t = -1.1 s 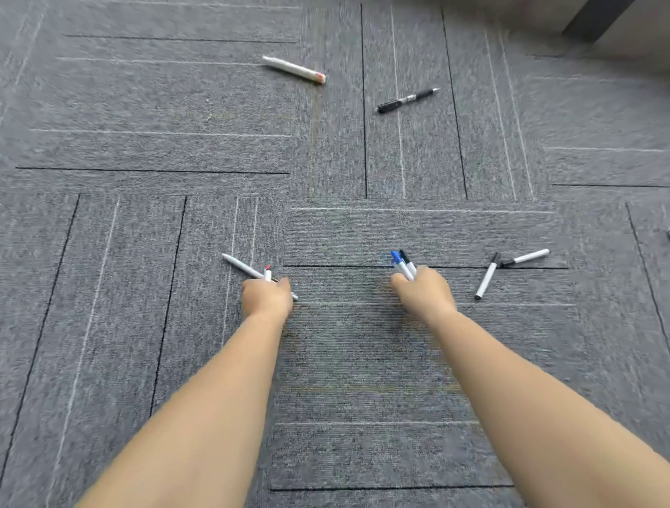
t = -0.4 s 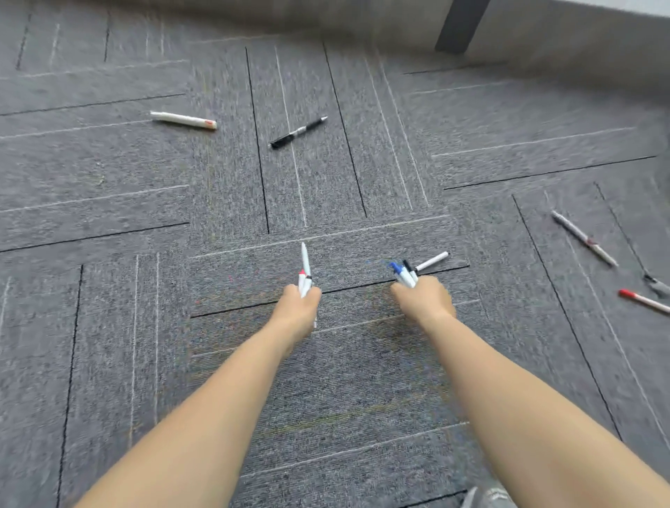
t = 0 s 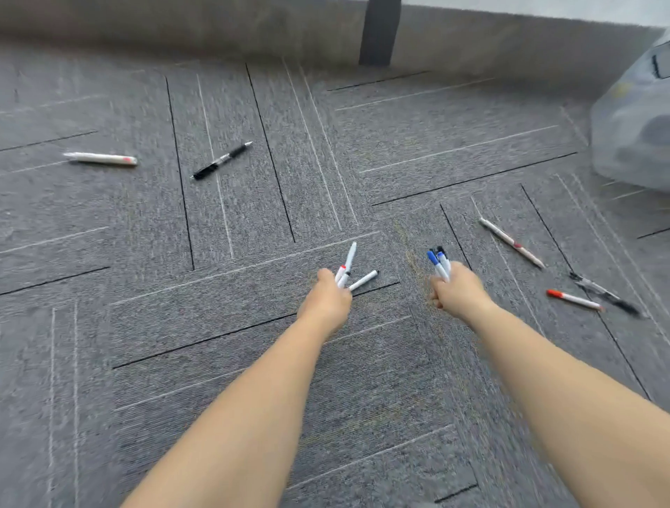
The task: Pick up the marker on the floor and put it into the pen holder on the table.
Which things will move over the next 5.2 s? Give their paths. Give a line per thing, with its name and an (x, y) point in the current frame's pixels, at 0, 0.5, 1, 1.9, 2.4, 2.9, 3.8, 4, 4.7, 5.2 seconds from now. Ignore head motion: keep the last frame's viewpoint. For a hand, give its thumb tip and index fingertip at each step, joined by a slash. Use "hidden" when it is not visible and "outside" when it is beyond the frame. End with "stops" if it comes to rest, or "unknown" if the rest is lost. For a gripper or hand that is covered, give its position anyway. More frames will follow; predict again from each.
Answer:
light gray pen: (347, 267) (393, 251) (576, 183) (525, 228) (509, 217) (505, 148) (8, 4) outside (70, 133) (76, 135)
bunch of blue and black capped markers: (441, 266) (533, 266) outside (572, 294) (591, 284) (569, 212) (233, 27) (171, 30) (205, 163) (201, 154)
white marker with black cap: (361, 282) (381, 265) (520, 215) (500, 230) (494, 235) (487, 171) (37, 44) hidden hidden hidden
pale pink pen: (512, 243) (512, 243) (512, 243) (512, 243) (511, 242) (504, 186) (20, 68) hidden hidden hidden
white marker with red cap: (574, 300) (574, 300) (574, 300) (561, 296) (585, 273) (566, 202) (221, 25) (159, 39) (206, 173) (205, 163)
black and clear gel pen: (607, 295) (607, 295) (607, 295) (607, 295) (587, 279) (576, 221) (262, 43) hidden hidden hidden
black pen with silver band: (223, 160) (223, 160) (223, 160) (223, 160) (223, 160) (223, 160) (223, 160) (223, 160) (214, 151) (207, 145)
white marker with red end: (340, 274) (382, 258) (549, 199) hidden hidden hidden hidden hidden hidden hidden
left hand: (347, 288)/(333, 283) (386, 271)/(375, 271) (556, 225)/(538, 229) (521, 247)/(509, 242) (520, 237)/(497, 244) (505, 168)/(496, 184) (21, 53)/(24, 56) outside (100, 151)/(93, 157) (107, 146)/(95, 156)
right hand: (435, 279)/(439, 280) (526, 276)/(535, 280) outside (582, 301)/(581, 293) (596, 285)/(599, 280) (568, 222)/(581, 221) (245, 53)/(246, 39) (181, 50)/(185, 32) (208, 155)/(208, 156) (211, 152)/(206, 147)

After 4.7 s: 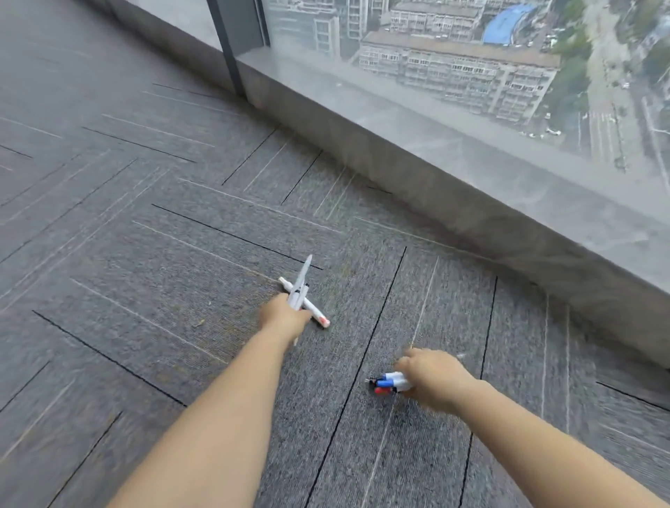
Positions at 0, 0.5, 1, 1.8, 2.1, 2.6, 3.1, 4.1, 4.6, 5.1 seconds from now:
light gray pen: (300, 282) (304, 279) (333, 278) hidden hidden hidden hidden hidden hidden hidden
bunch of blue and black capped markers: (394, 382) (396, 370) (497, 341) hidden hidden hidden hidden hidden hidden hidden
white marker with red cap: (387, 391) (393, 378) (461, 331) hidden hidden hidden hidden hidden hidden hidden
black pen with silver band: (411, 377) (411, 366) (491, 367) hidden hidden hidden hidden hidden hidden hidden
white pen with orange label: (305, 303) (310, 300) (352, 328) hidden hidden hidden hidden hidden hidden hidden
left hand: (310, 311)/(301, 309) (319, 304)/(304, 300) (360, 329)/(354, 343) unknown
right hand: (404, 381)/(402, 373) (409, 378)/(406, 363) (467, 378)/(486, 381) unknown

